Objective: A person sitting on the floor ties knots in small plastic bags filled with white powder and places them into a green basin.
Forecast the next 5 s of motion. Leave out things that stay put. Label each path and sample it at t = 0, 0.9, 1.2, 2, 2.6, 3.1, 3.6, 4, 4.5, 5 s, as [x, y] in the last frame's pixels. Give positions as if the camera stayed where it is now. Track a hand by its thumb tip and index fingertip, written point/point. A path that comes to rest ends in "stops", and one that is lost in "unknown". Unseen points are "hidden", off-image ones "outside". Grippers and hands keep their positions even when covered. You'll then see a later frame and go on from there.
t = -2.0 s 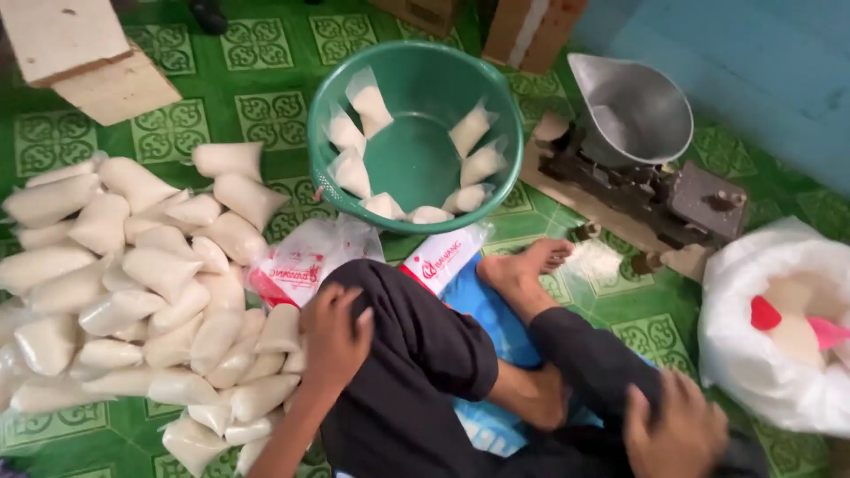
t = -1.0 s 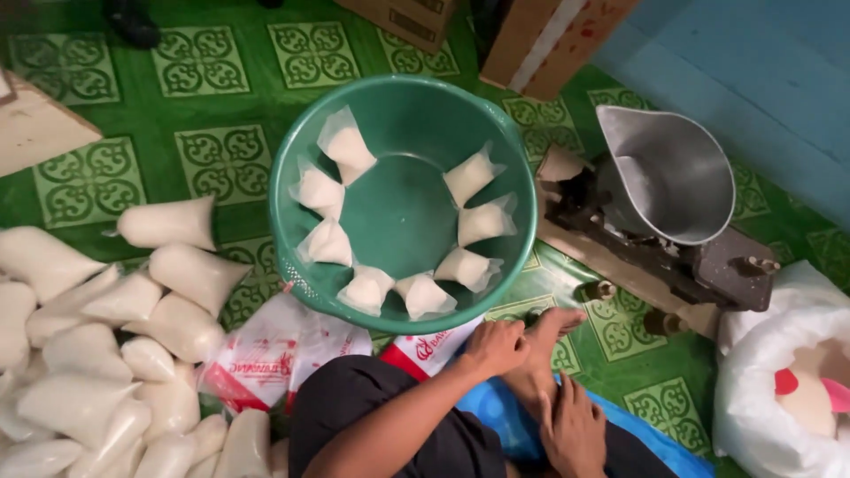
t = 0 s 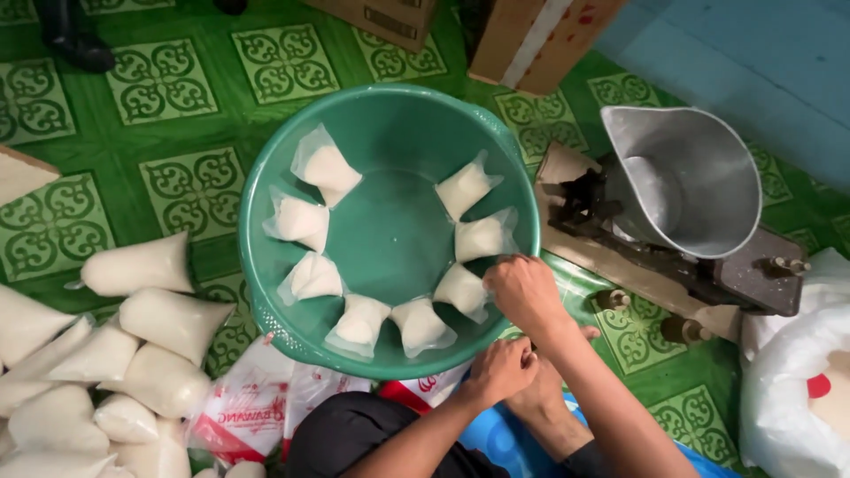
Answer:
small clear plastic bag of white powder: [462, 289] outside outside outside outside outside outside outside stops
left hand: [530, 356]/[518, 362] [609, 460]/[602, 439] outside outside outside outside outside outside outside outside
right hand: [505, 284]/[498, 293] outside outside outside outside outside [539, 403]/[573, 398] [516, 372]/[542, 338] [485, 358]/[514, 308] [483, 350]/[502, 335]

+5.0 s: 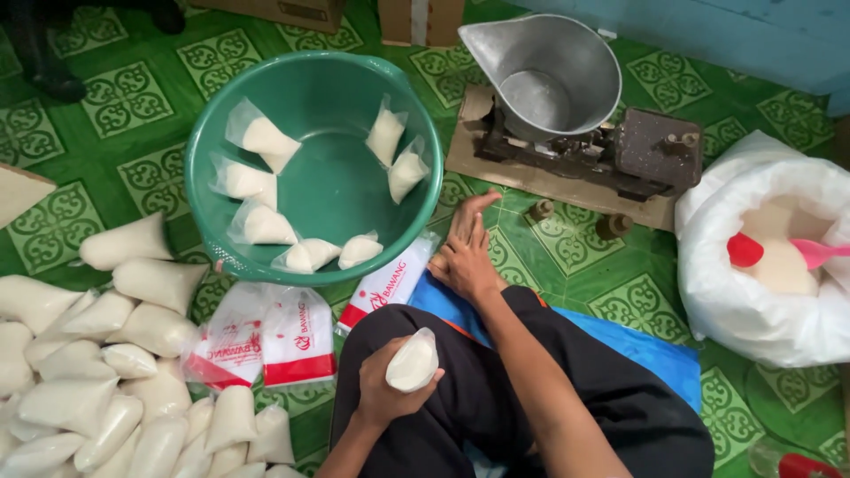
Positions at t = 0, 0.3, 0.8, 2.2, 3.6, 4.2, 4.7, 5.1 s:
small clear plastic bag of white powder: [413, 362] [412, 365] [408, 359] [442, 393] outside outside outside outside
left hand: [441, 371]/[414, 341] [441, 373]/[413, 343] [437, 369]/[410, 338] [469, 412]/[448, 385] outside/[572, 466] outside/[577, 466] outside outside
right hand: [429, 266]/[445, 252] [458, 248]/[461, 233] [450, 223]/[479, 218] [547, 363]/[551, 358] outside outside/[598, 476] outside outside

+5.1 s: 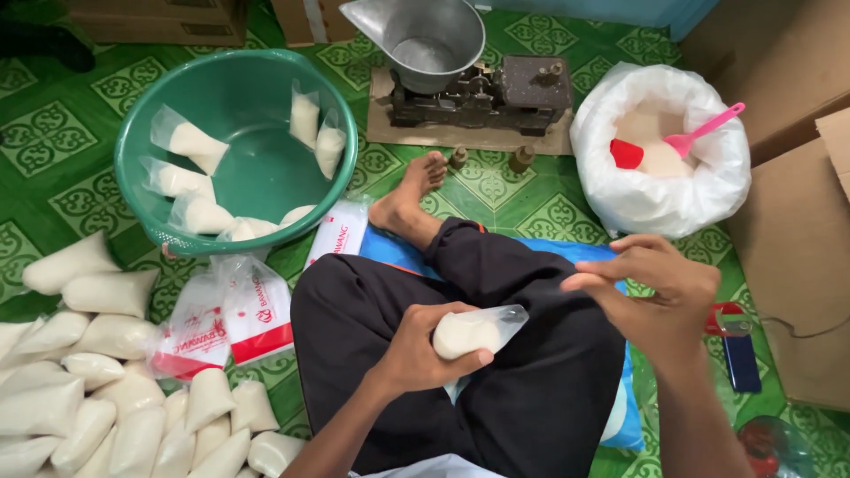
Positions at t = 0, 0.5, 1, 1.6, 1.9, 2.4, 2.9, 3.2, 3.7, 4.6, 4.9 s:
small clear plastic bag of white powder: [471, 333] [468, 322] [477, 342] [486, 347] [503, 365] [520, 363] [493, 310] [491, 308] [466, 327] [481, 321] [484, 330]
left hand: [491, 354]/[482, 325] [491, 338]/[482, 312] [509, 352]/[502, 320] [516, 368]/[492, 345] [529, 389]/[504, 357] [547, 392]/[520, 360] [516, 330]/[498, 298] [516, 322]/[500, 289] [498, 356]/[459, 284] [366, 273]/[355, 260] [371, 299]/[365, 302]
right hand: [567, 272]/[587, 270] [546, 328]/[573, 296] [475, 331]/[492, 285] [475, 300]/[524, 317] [494, 323]/[552, 325] [509, 320]/[572, 323] [572, 297]/[581, 267] [531, 361]/[556, 319] [480, 299]/[457, 278] [479, 280]/[426, 290] [490, 296]/[430, 306]

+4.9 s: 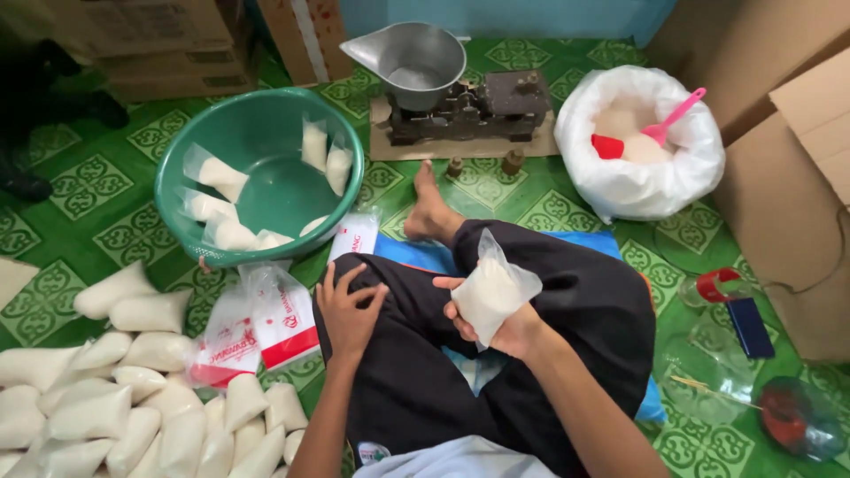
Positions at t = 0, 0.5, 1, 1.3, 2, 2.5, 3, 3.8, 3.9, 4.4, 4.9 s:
small clear plastic bag of white powder: [490, 295] [514, 343] [534, 339] [541, 301] [495, 224] [469, 233] [524, 237] [371, 235] [362, 235] [331, 244] [328, 247]
left hand: [386, 286]/[381, 290] [529, 416]/[533, 303] [570, 373]/[553, 328] [568, 324]/[545, 279] [514, 241]/[506, 218] [502, 246]/[469, 251] [544, 242]/[525, 250] [390, 239]/[373, 215] [379, 242]/[363, 217] [352, 253]/[340, 222] [324, 236]/[312, 220]
right hand: [491, 264]/[440, 280] [507, 300]/[450, 314] [546, 264]/[516, 258] [587, 322]/[565, 247] [504, 206]/[505, 169] [452, 193]/[503, 201] [515, 192]/[571, 187] [402, 141]/[394, 157] [384, 197]/[373, 174] [341, 222]/[343, 225] [342, 226]/[340, 229]

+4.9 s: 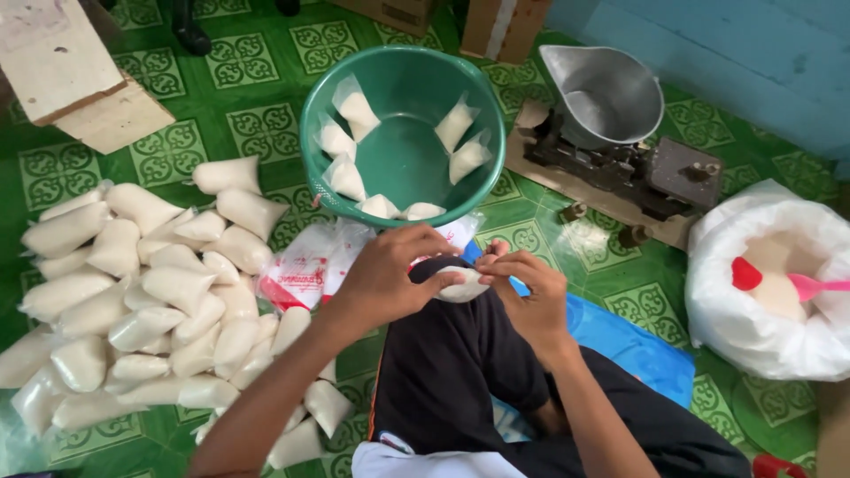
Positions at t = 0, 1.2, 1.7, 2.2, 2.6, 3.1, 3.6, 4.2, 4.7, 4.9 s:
small clear plastic bag of white powder: [460, 284] [477, 319] [467, 292] [459, 271] [459, 278] [458, 273] [461, 307] [477, 324] [471, 287] [469, 309]
left hand: [464, 277]/[459, 254] [452, 315]/[442, 305] [451, 288]/[443, 252] [441, 277]/[437, 267] [446, 284]/[443, 276] [449, 273]/[440, 271] [444, 298]/[435, 300] [452, 316]/[453, 318] [462, 297]/[453, 298] [448, 297]/[442, 308]
right hand: [479, 267]/[476, 271] [482, 305]/[479, 312] [483, 275]/[475, 282] [469, 265]/[471, 258] [458, 288]/[463, 251] [467, 277]/[472, 266] [471, 303]/[483, 299] [491, 316]/[496, 312] [496, 303]/[500, 308] [489, 296]/[498, 315]

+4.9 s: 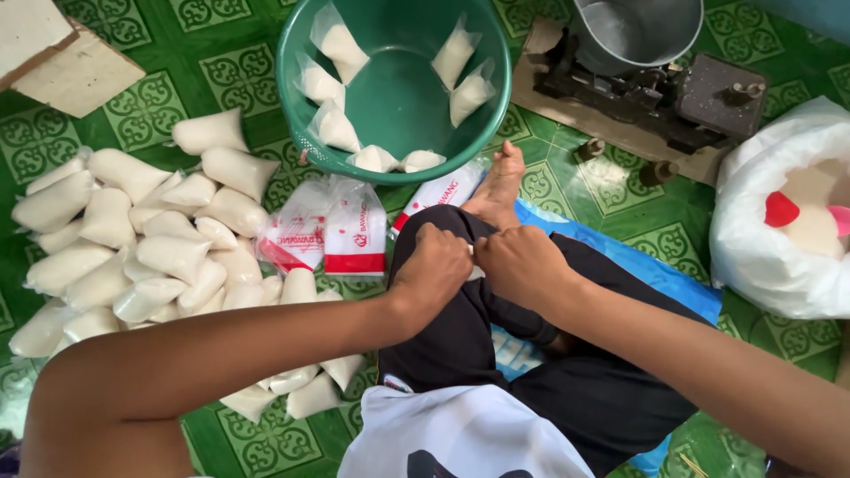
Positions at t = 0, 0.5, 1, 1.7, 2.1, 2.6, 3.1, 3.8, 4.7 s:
small clear plastic bag of white powder: [474, 266] [471, 282] [476, 297] [473, 291] [480, 272] [614, 243] outside [686, 360] [612, 349]
left hand: [451, 254]/[446, 266] [452, 275]/[447, 280] [473, 283]/[471, 320] [479, 294]/[477, 321] [484, 279]/[477, 306] [630, 244]/[580, 248] [769, 387]/[770, 353] [648, 337]/[591, 338] [603, 352]/[583, 387]
right hand: [495, 251]/[505, 270] [479, 275]/[497, 293] [487, 283]/[505, 305] [484, 290]/[495, 314] [500, 290]/[498, 304] [592, 263]/[610, 274] [766, 335]/[730, 334] [723, 360]/[740, 328] [649, 360]/[688, 386]

